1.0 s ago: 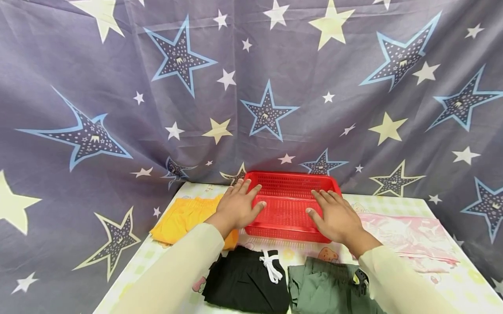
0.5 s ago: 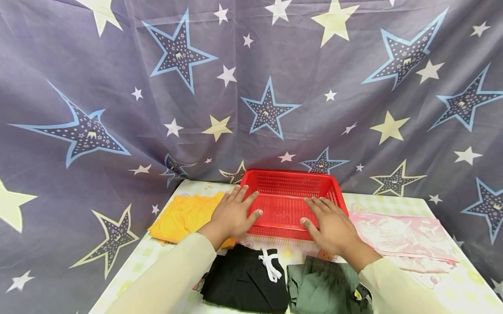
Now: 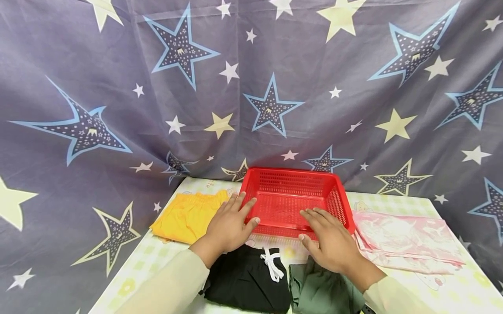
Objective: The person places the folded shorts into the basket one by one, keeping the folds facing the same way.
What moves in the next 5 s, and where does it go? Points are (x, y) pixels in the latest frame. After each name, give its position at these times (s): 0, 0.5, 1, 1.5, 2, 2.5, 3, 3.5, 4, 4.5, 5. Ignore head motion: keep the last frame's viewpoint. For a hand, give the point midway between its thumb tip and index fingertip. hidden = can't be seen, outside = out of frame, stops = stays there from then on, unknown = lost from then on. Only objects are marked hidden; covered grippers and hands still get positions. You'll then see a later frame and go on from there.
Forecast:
black shorts with white drawstring: (248, 279) (248, 279) (248, 279) (248, 279) (248, 279) (249, 276) (248, 277) (247, 277) (247, 276) (253, 275) (265, 273)
left hand: (251, 208) (241, 224) (220, 241) (209, 258) (208, 270) (208, 269) (207, 271) (208, 270) (203, 269) (208, 267) (221, 263)
right hand: (294, 223) (287, 240) (280, 259) (276, 273) (281, 282) (277, 286) (277, 286) (276, 285) (276, 284) (280, 281) (293, 277)

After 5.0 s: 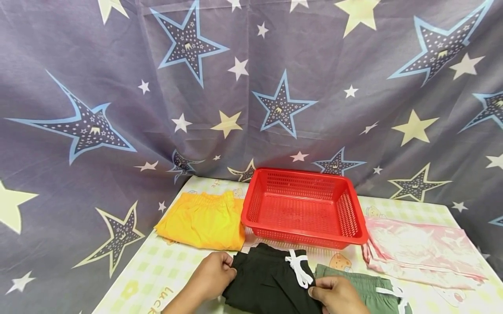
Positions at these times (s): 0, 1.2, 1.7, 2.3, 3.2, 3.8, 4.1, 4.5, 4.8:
black shorts with white drawstring: (273, 281) (289, 270) (292, 260) (295, 248) (297, 234) (297, 225) (297, 223) (298, 217) (298, 215)
left hand: (227, 269) (241, 256) (243, 245) (248, 233) (252, 220) (253, 213) (254, 211) (255, 206) (257, 203)
right hand: (302, 287) (321, 276) (323, 263) (324, 251) (324, 236) (322, 227) (323, 224) (323, 219) (323, 216)

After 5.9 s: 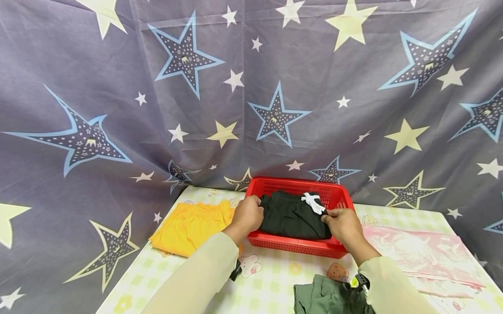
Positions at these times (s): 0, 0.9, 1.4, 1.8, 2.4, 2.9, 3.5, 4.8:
black shorts with white drawstring: (292, 216) (295, 219) (294, 220) (295, 221) (296, 225) stops
left hand: (255, 205) (259, 214) (261, 216) (262, 216) (262, 216) (265, 210) (270, 219) (282, 262)
right hand: (317, 216) (317, 220) (315, 225) (315, 230) (321, 231) (323, 215) (331, 220) (364, 260)

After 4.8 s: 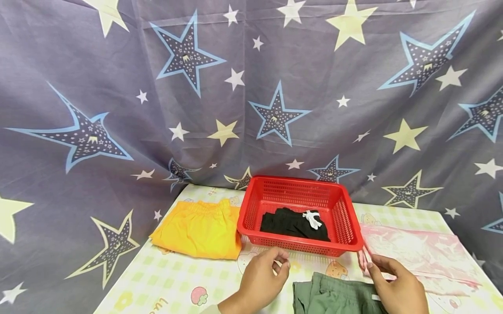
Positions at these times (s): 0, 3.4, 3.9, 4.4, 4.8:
green shorts with white drawstring: (340, 300) (326, 299) (326, 300) (322, 298) (322, 296)
left hand: (282, 259) (274, 289) (274, 291) (271, 285) (270, 279)

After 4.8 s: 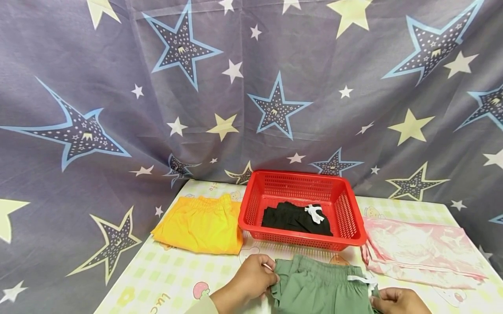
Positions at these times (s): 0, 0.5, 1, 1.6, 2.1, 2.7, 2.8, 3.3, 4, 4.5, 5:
green shorts with white drawstring: (324, 291) (326, 285) (321, 276) (314, 263) (308, 249) (305, 236) (305, 234) (301, 223) (300, 215) (298, 210) (298, 214)
left hand: (271, 275) (270, 266) (265, 254) (259, 243) (255, 231) (256, 219) (256, 218) (255, 207) (256, 199) (257, 195) (260, 199)
right hand: (364, 300) (366, 293) (361, 276) (355, 263) (346, 249) (340, 236) (340, 234) (335, 224) (332, 214) (328, 210) (327, 215)

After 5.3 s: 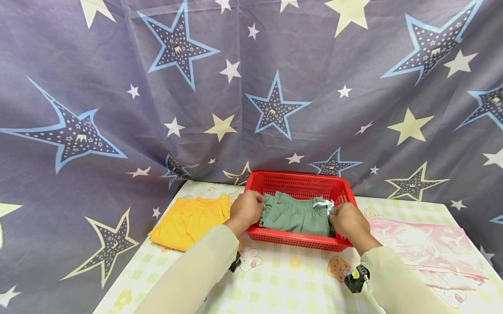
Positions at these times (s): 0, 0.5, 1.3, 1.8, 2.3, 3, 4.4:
left hand: (259, 202) (257, 205) (255, 200) (255, 199) (250, 196) (202, 189) (165, 217)
right hand: (326, 219) (326, 222) (329, 215) (332, 211) (315, 209) (252, 247) (226, 244)

